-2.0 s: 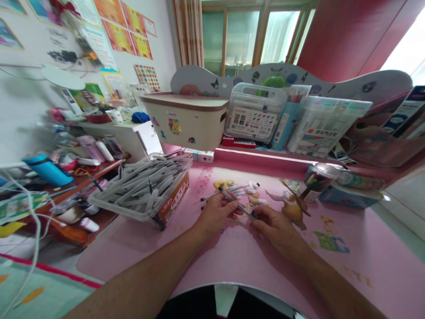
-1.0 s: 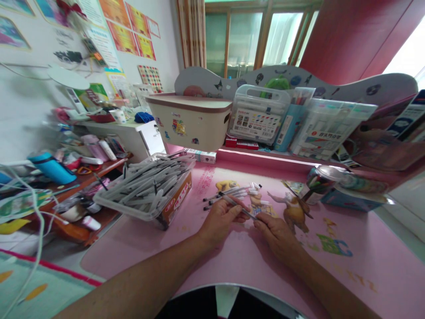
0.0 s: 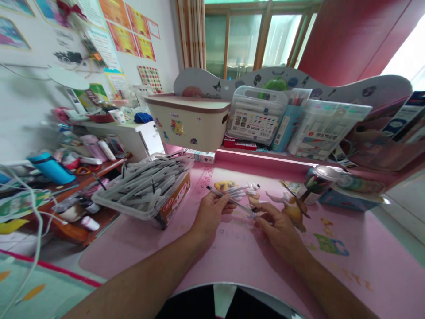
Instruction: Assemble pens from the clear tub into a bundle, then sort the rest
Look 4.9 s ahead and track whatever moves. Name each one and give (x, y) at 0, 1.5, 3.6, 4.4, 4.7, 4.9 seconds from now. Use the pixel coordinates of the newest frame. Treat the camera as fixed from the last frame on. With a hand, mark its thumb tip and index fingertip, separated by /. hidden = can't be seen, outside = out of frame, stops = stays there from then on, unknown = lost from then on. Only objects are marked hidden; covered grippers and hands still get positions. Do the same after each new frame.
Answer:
translucent gray pen with black end: (231, 200) (237, 205) hidden hidden (243, 203) (243, 202)
left hand: (233, 193)/(230, 197) (241, 197)/(242, 199) unknown
right hand: (256, 217)/(252, 211) (253, 224)/(250, 232) (254, 217)/(249, 214) (254, 227)/(246, 221) (257, 217)/(250, 214) (257, 216)/(250, 218)

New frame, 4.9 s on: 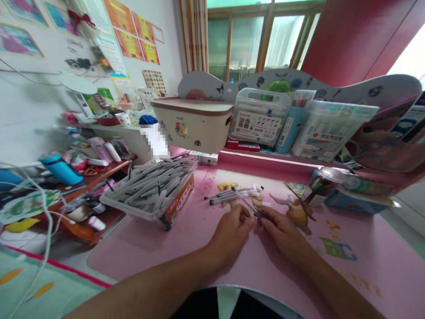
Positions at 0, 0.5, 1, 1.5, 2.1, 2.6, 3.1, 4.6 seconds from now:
translucent gray pen with black end: (246, 204) (246, 208) (245, 209) (241, 210) (248, 233) (243, 234) (244, 233) (246, 229)
left hand: (254, 221)/(254, 222) (259, 217)/(256, 216) (256, 214)/(253, 217) (250, 206)/(249, 214) (257, 241)/(259, 239) (254, 234)/(259, 239) (255, 233)/(260, 237) (254, 227)/(260, 231)
right hand: (261, 218)/(254, 220) (255, 222)/(245, 222) (253, 220)/(251, 230) (260, 212)/(259, 217) (266, 208)/(268, 224) (266, 219)/(261, 220) (267, 213)/(266, 221) (267, 213)/(265, 212)

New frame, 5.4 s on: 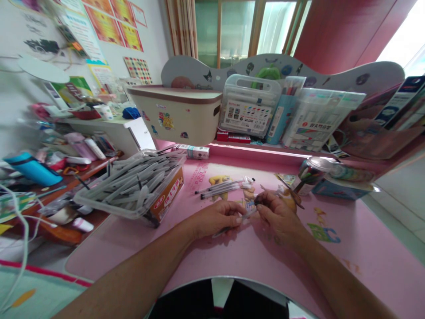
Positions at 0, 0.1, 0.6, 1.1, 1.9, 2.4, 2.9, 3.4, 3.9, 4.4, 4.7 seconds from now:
translucent gray pen with black end: (236, 222) (236, 223) (223, 196) (223, 210) (234, 225) (234, 195) (99, 125) hidden hidden hidden hidden
thin black pen refill: hidden hidden (262, 187) (221, 177) hidden hidden hidden hidden hidden hidden hidden
left hand: (242, 222)/(247, 217) (241, 223)/(246, 217) (233, 211)/(235, 207) (230, 184)/(232, 193) (242, 203)/(244, 204) (242, 210)/(244, 207) (127, 142)/(133, 140) (151, 157)/(155, 154) (142, 150)/(149, 147) unknown
right hand: (256, 206)/(255, 203) (261, 201)/(259, 199) (283, 187)/(291, 187) (254, 200)/(257, 202) (251, 212)/(240, 202) (252, 208)/(248, 195) (251, 211)/(246, 202) (253, 210)/(246, 203) (253, 210)/(247, 202) (252, 213)/(246, 200) (252, 213)/(245, 205)

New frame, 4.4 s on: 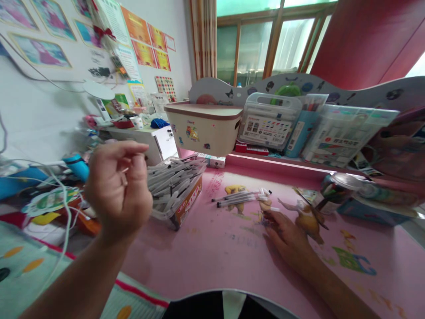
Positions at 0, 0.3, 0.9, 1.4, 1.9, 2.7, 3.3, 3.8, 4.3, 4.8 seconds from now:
translucent gray pen with black end: hidden hidden hidden (258, 220) (251, 218) (250, 213) (248, 238) (249, 212) stops
right hand: (269, 227)/(262, 213) (269, 227)/(261, 218) (268, 231)/(260, 223) (268, 230)/(261, 227) (265, 236)/(252, 231) (264, 221)/(255, 223) (269, 215)/(279, 237) (272, 212)/(277, 229) (272, 213)/(272, 230) (267, 219)/(268, 221)

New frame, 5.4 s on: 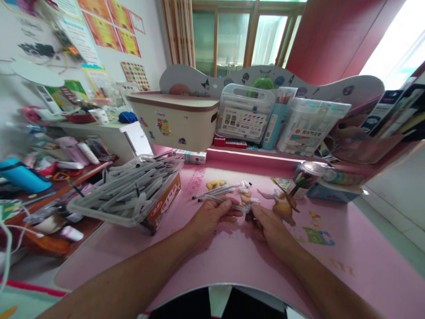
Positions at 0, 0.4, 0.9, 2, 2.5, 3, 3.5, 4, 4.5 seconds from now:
translucent gray pen with black end: (227, 204) (224, 199) (212, 198) (230, 221) (229, 221) (237, 213) (90, 132) (135, 130) (140, 133)
thin black pen refill: hidden hidden (235, 218) hidden hidden hidden (123, 158) hidden hidden
left hand: (236, 201)/(238, 204) (227, 193)/(232, 200) (206, 184)/(212, 184) (232, 205)/(244, 211) (234, 208)/(241, 212) (240, 240)/(245, 247) (116, 154)/(119, 148) (139, 147)/(142, 145) (140, 150)/(145, 150)
right hand: (250, 205)/(249, 218) (250, 220)/(252, 216) (255, 235)/(258, 236) (246, 223)/(233, 211) (248, 226)/(239, 198) (252, 215)/(246, 200) (247, 216)/(243, 205) stops

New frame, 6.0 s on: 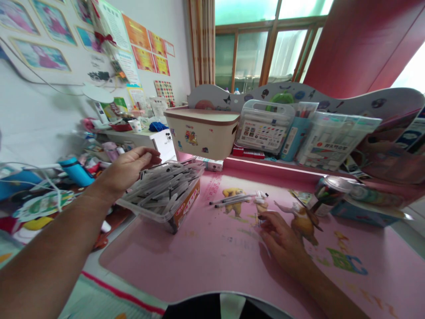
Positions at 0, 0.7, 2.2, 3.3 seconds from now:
translucent gray pen with black end: hidden hidden (244, 205) (252, 210)
left hand: (152, 155)/(159, 155) (191, 236)/(211, 234) (232, 208)/(234, 206) (263, 214)/(262, 224)
right hand: (264, 229)/(257, 218) (265, 229)/(258, 217) (270, 233)/(260, 225) (259, 228)/(258, 235)

